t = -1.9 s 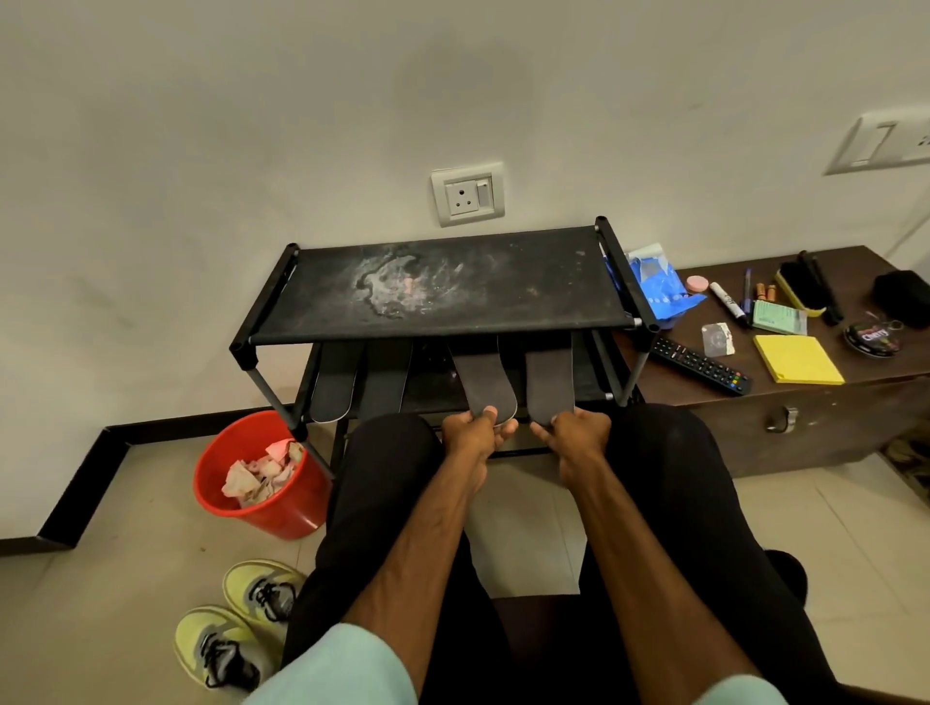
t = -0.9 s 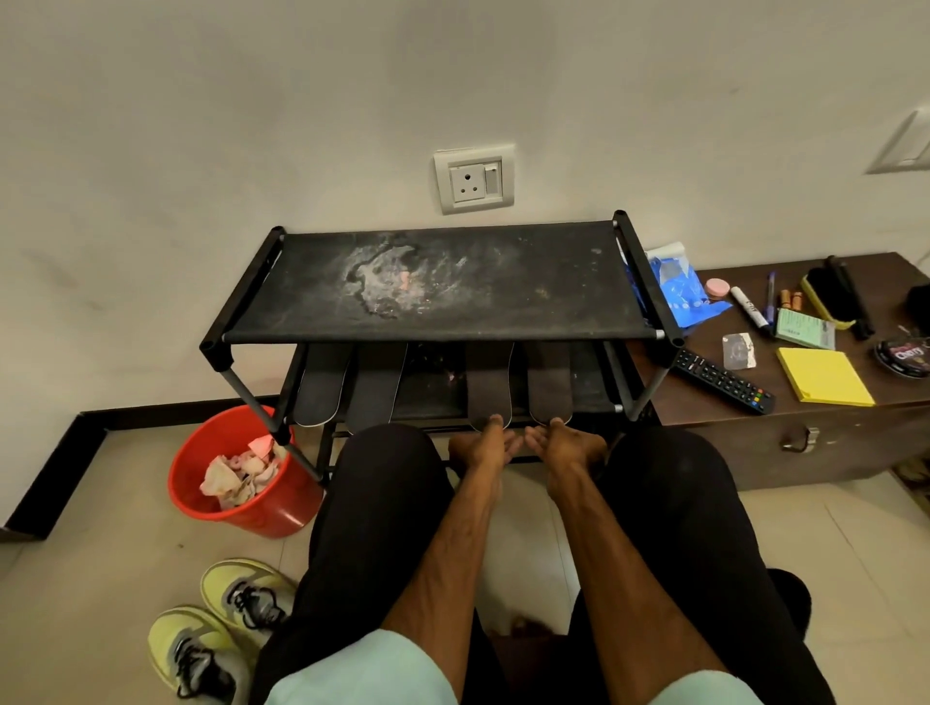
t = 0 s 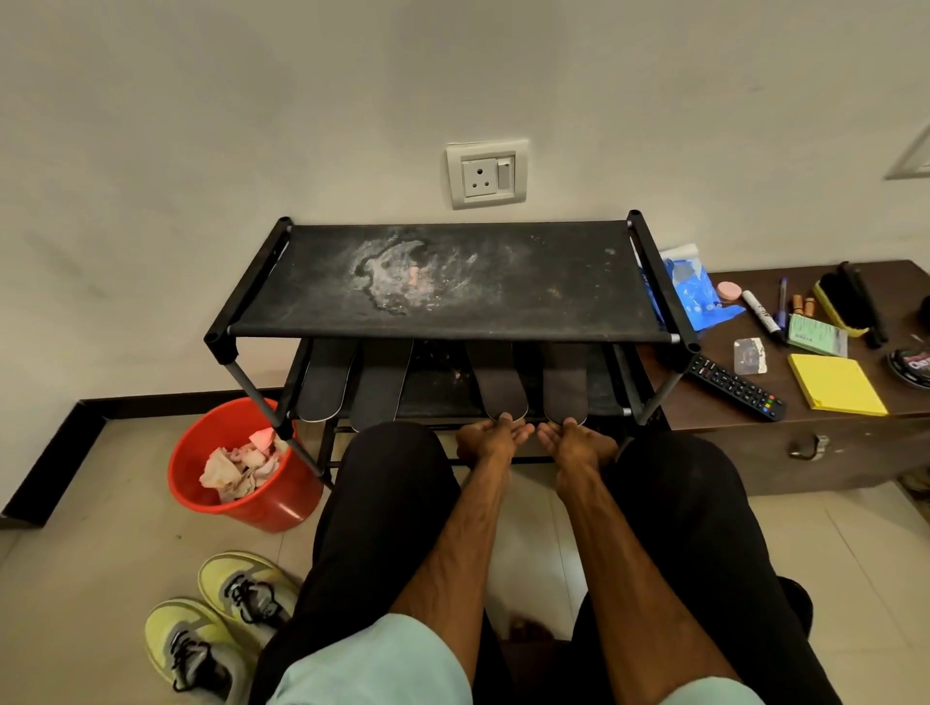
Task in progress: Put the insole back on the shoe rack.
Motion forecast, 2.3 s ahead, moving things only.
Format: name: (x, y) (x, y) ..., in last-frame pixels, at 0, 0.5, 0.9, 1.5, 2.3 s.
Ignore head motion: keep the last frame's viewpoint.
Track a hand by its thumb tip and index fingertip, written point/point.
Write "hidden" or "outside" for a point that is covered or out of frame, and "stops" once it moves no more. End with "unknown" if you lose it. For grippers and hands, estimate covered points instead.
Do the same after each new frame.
left hand: (508, 420)/(508, 424) (505, 420)/(505, 423) (512, 423)/(517, 427) (513, 422)/(516, 429) (342, 404)/(348, 424)
right hand: (564, 427)/(554, 428) (564, 424)/(554, 426) (555, 419)/(547, 422) (550, 418)/(544, 425) (395, 398)/(397, 400)

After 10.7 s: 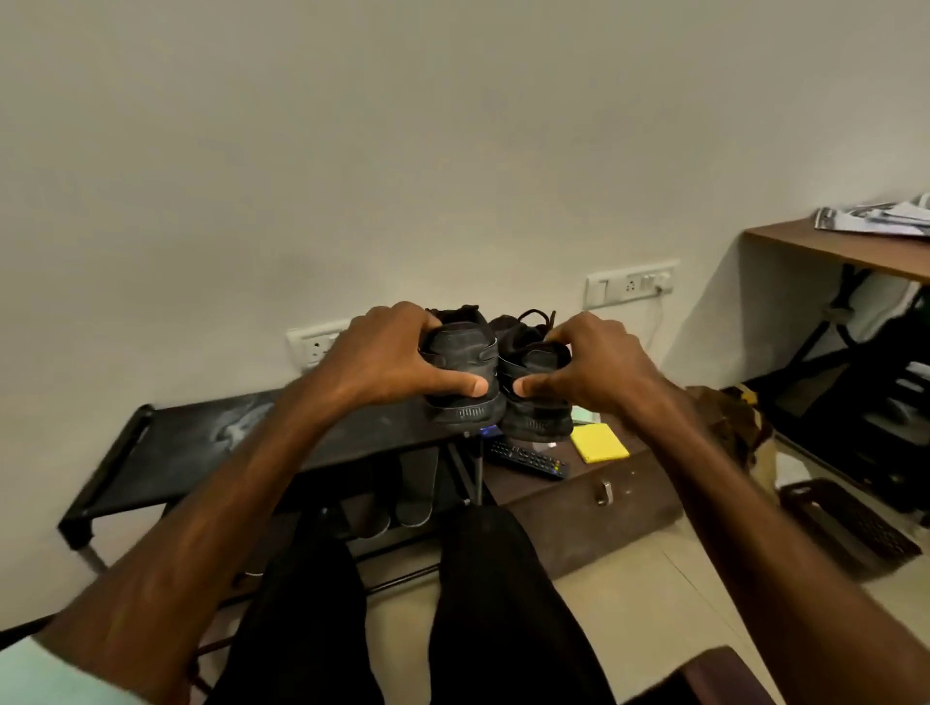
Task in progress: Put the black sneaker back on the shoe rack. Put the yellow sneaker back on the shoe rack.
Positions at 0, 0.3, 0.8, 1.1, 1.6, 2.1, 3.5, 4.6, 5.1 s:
black sneaker: (461, 366) (359, 362) (337, 404) (356, 393) (352, 407) (347, 407) (350, 410) hidden hidden
black sneaker: (532, 375) (414, 353) (411, 379) (405, 376) (399, 383) (397, 383) (387, 379) hidden hidden
left hand: (490, 386)/(452, 358) (375, 390)/(338, 368) (355, 427)/(320, 408) (370, 427)/(342, 405) (373, 433)/(343, 410) (363, 432)/(332, 409) (338, 427)/(312, 394) outside outside
right hand: (515, 386)/(541, 370) (404, 385)/(427, 367) (411, 411)/(426, 396) (404, 413)/(419, 396) (401, 409)/(412, 387) (399, 403)/(413, 382) (364, 413)/(367, 380) outside outside

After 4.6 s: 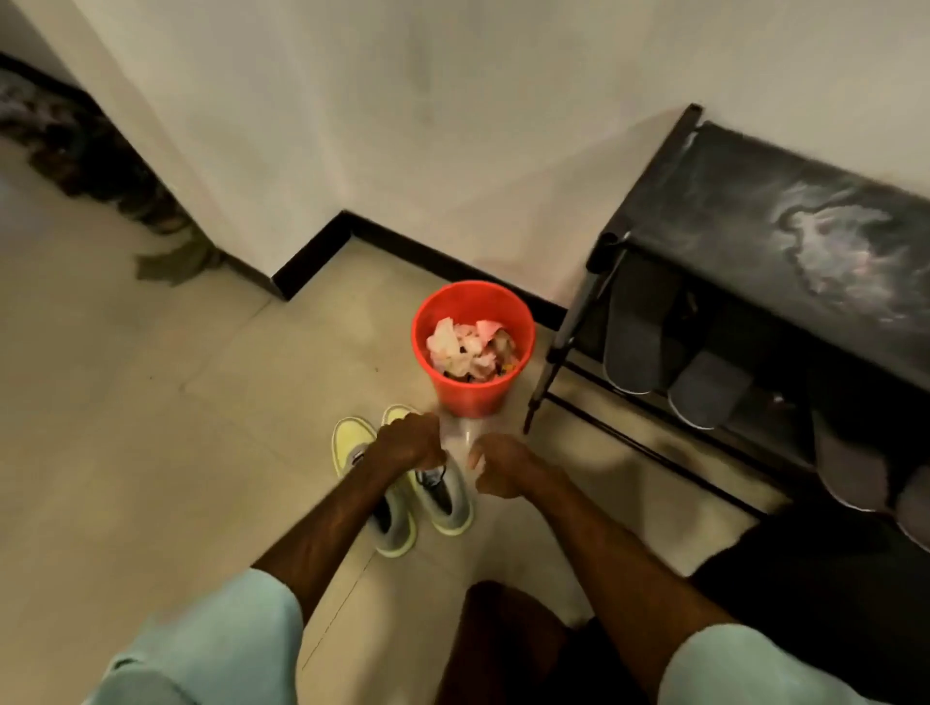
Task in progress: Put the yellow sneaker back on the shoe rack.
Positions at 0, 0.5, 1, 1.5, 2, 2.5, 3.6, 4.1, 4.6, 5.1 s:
yellow and grey sneaker: (371, 490) (371, 490) (364, 489) (366, 490) (324, 380) (333, 225) (780, 217) (714, 229) (711, 221) (734, 214)
yellow and grey sneaker: (433, 480) (433, 480) (421, 476) (416, 463) (398, 376) (455, 242) (906, 267) (861, 261) (851, 252) (844, 252)
left hand: (443, 458)/(433, 443) (397, 559)/(377, 528) (391, 549)/(380, 547) (374, 522)/(363, 531) (344, 452)/(332, 467) (386, 392)/(353, 407) (871, 309)/(812, 252) (793, 283)/(763, 231) (791, 268)/(767, 191) (824, 272)/(856, 178)
right hand: (484, 482)/(480, 466) (468, 527)/(441, 499) (456, 506)/(455, 508) (430, 472)/(430, 462) (441, 431)/(424, 408) (545, 364)/(541, 324) outside outside outside outside

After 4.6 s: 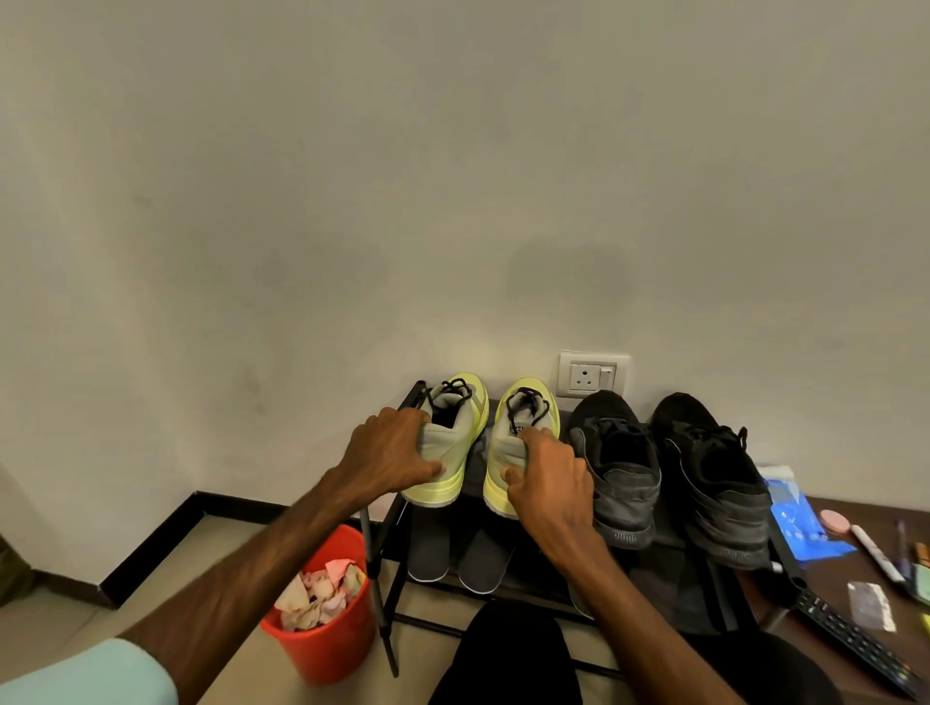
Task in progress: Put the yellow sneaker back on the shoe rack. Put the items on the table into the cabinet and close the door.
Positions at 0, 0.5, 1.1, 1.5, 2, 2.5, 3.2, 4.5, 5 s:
left hand: (444, 466)/(427, 428) (450, 466)/(445, 420) (740, 479)/(744, 456) outside outside outside outside outside outside
right hand: (512, 464)/(521, 431) (505, 473)/(525, 434) (752, 475)/(752, 468) outside outside outside outside outside outside

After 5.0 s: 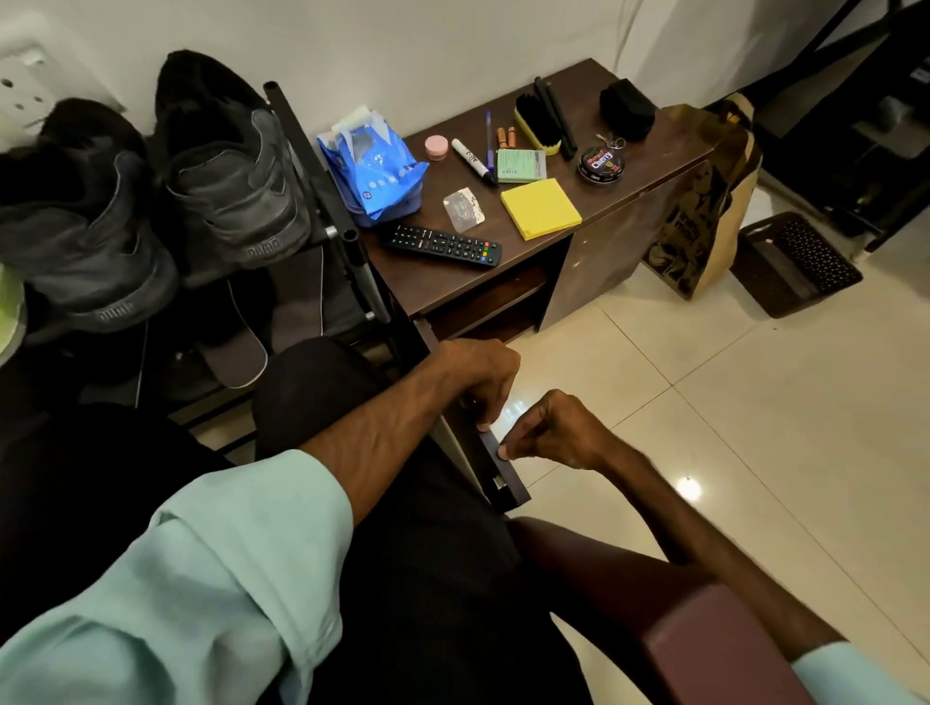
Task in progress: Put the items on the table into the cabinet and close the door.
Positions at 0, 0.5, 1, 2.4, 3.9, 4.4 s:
plain brown cabinet door: (607, 250) (607, 250) (624, 239) (741, 248) (701, 237) (701, 237)
left hand: (486, 425)/(489, 414) (533, 337)/(530, 327) (541, 316)/(538, 289) (651, 299)/(678, 264) (442, 264)/(438, 252) (458, 283)/(436, 247)
right hand: (504, 453)/(499, 447) (556, 331)/(552, 312) (556, 306)/(546, 278) (721, 296)/(764, 252) (474, 270)/(490, 256) (458, 291)/(466, 280)

